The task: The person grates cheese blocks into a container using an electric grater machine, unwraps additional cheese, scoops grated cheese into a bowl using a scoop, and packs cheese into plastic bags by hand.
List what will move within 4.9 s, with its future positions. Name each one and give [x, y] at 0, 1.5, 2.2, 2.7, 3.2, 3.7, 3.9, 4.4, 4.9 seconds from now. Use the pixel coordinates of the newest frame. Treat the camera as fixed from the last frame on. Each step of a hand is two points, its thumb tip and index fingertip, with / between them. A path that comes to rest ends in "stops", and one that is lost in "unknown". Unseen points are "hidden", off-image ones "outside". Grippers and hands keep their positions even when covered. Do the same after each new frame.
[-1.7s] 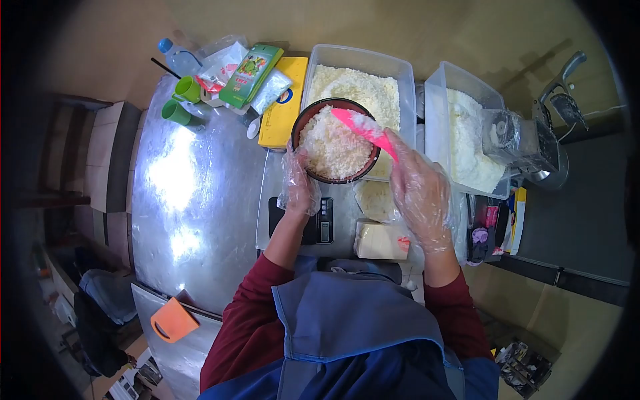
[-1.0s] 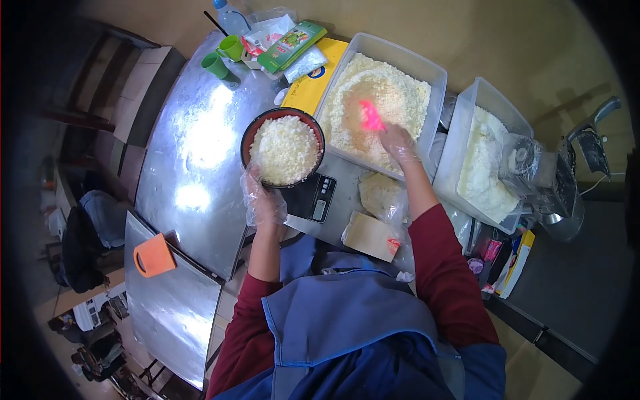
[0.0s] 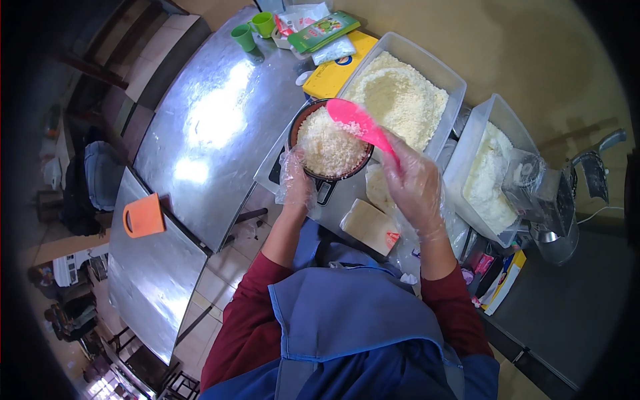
black and red bowl: [331, 140] [297, 168] stops
pink plastic scoop: [358, 123] [390, 113] [348, 117] [378, 111] [390, 113] [317, 162] [308, 158] [398, 112] [396, 123]
left hand: [297, 150]/[303, 142] [236, 179]/[236, 169] [237, 180]/[238, 170] [235, 179]/[236, 168] [240, 173]/[241, 164] [238, 177]/[239, 166] [235, 181]/[234, 171] [232, 187]/[231, 176] [231, 185]/[232, 175]
right hand: [390, 155]/[387, 129] [398, 134]/[401, 125] [371, 137]/[373, 128] [390, 125]/[392, 117] [401, 128]/[398, 133] [339, 181]/[337, 161] [331, 183]/[330, 161] [410, 128]/[414, 119] [406, 138]/[407, 137]

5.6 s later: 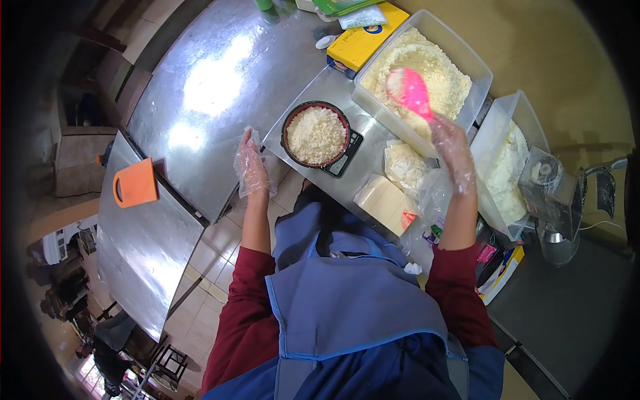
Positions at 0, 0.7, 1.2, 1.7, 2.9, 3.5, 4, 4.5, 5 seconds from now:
black and red bowl: [316, 134] [316, 134] [316, 134] [316, 134] [215, 128] stops
pink plastic scoop: [412, 92] [350, 124] [360, 118] [380, 104] [414, 100] [414, 110] stops
clear tub of white grated cheese: [505, 168] [505, 168] [505, 168] [505, 168] [505, 168] [502, 165] [492, 176] [483, 177] [483, 177]
clear plastic bag of cheese pieces: [405, 166] [405, 166] [405, 166] [405, 166] [405, 166] [405, 166] [405, 166] [405, 166] [410, 178]
left hand: [249, 140]/[248, 130] [241, 148]/[243, 138] [244, 146]/[244, 135] [285, 140]/[280, 134] [230, 73]/[207, 58] [426, 137]/[446, 112] [429, 168]/[446, 142] [411, 196]/[424, 184] [418, 184]/[438, 170]
right hand: [428, 121]/[424, 115] [374, 143]/[372, 134] [382, 140]/[380, 130] [400, 129]/[400, 118] [425, 125]/[433, 106] [490, 210]/[496, 206] [475, 228]/[479, 221] [484, 233]/[496, 222] [509, 219]/[517, 213]

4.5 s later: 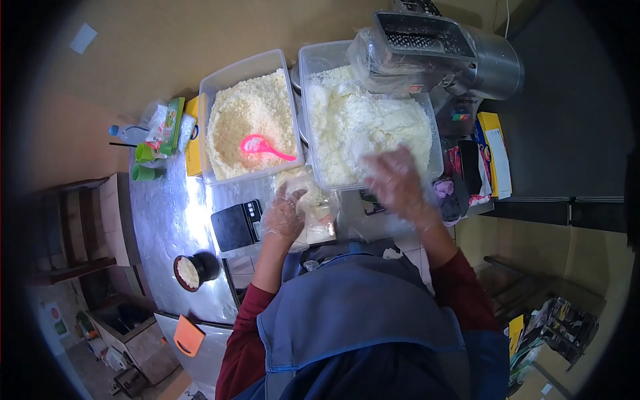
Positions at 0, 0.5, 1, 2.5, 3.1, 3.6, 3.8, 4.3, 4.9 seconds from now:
thin white cheese slab: hidden [382, 125] [387, 114] [361, 114] [309, 148] hidden hidden hidden hidden
left hand: [301, 211]/[303, 192] [273, 210]/[278, 184] [277, 206]/[282, 179] [270, 202]/[271, 169] [265, 210]/[269, 172] [268, 212]/[264, 180] [272, 215]/[269, 182] [267, 214]/[266, 178] [267, 205]/[268, 172]
right hand: [370, 177]/[366, 158] [398, 128]/[398, 114] [391, 130]/[393, 115] [376, 119]/[369, 104] [329, 148]/[307, 137] [293, 145]/[287, 143] [337, 80]/[335, 69] [342, 104]/[352, 88] [368, 104]/[362, 97]

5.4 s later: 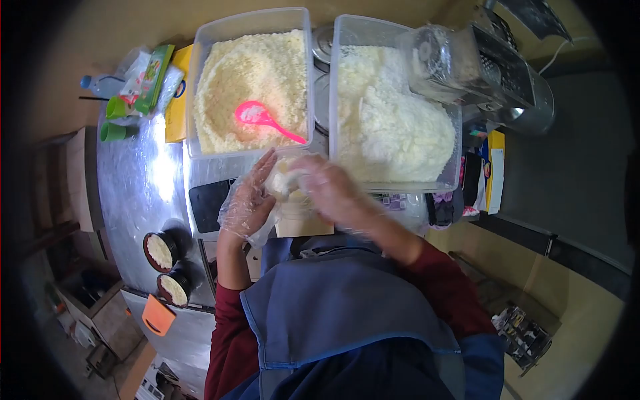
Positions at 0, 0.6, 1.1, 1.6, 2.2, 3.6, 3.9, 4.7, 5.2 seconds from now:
clear plastic bag of cheese pieces: [287, 178] [295, 178] [298, 178] [298, 179] [298, 177] [299, 177] [300, 177] [300, 177] [283, 180]
left hand: [268, 202]/[278, 155] [270, 202]/[279, 158] [269, 189]/[281, 162] [269, 189]/[280, 162] [268, 189]/[280, 160] [272, 189]/[282, 161] [274, 187]/[286, 159] [270, 187]/[281, 156] [261, 195]/[270, 161]
right hand: [300, 183]/[291, 169] [435, 143]/[436, 127] [427, 131]/[422, 108] [375, 117]/[379, 108] [393, 122]/[393, 115] [428, 128]/[420, 115] [394, 103]/[400, 96] [420, 117]/[415, 109] [291, 185]/[281, 180]

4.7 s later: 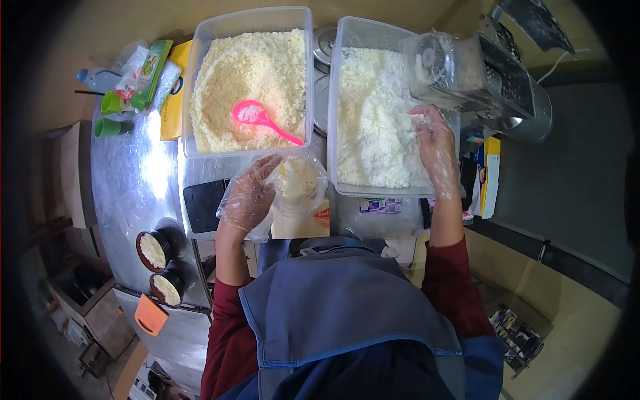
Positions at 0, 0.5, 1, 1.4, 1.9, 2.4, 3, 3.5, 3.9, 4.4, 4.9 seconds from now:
pink plastic scoop: [258, 117] [258, 117] [258, 117] [258, 117] [255, 114] [256, 107] [427, 138] [431, 123] [414, 124] [433, 119] [441, 148]
clear plastic bag of cheese pieces: [297, 179] [280, 182] [288, 182] [295, 183] stops
left hand: [267, 190]/[279, 158] [258, 197]/[268, 163] [301, 176]/[309, 133] [421, 144]/[414, 102] [207, 190]/[218, 149] [172, 205]/[174, 180] [306, 153]/[297, 113] [335, 153]/[331, 114] [272, 127]/[251, 91] [245, 112]/[217, 91] [243, 114]/[221, 92]
right hand: [420, 123]/[416, 115] [290, 188]/[279, 183] [392, 143]/[387, 111] [457, 157]/[444, 122] [275, 136]/[266, 120] [268, 115]/[272, 113] [429, 161]/[431, 164] [434, 144]/[438, 147] [429, 164]/[437, 150] [434, 136]/[438, 134] [443, 174]/[448, 173]

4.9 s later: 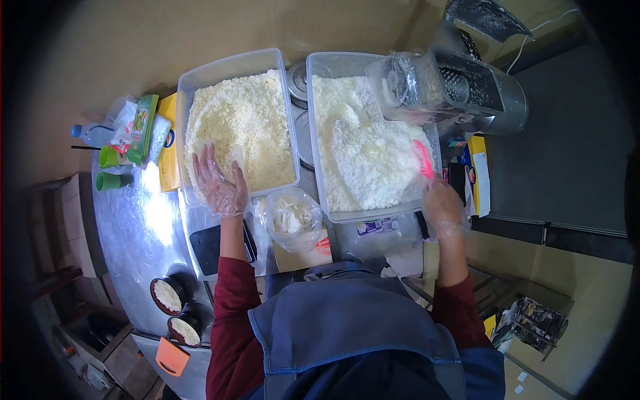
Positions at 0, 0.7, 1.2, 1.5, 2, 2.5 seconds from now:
pink plastic scoop: [424, 160] [360, 108] [405, 145] [403, 145] [400, 147] [398, 148]
left hand: [234, 162]/[211, 144] [232, 166]/[214, 146] [230, 161]/[216, 141] [359, 146]/[371, 143] [374, 145]/[371, 143] [359, 140]/[363, 133]
right hand: [428, 185]/[433, 183] [376, 128]/[377, 124] [418, 178]/[419, 156] stops

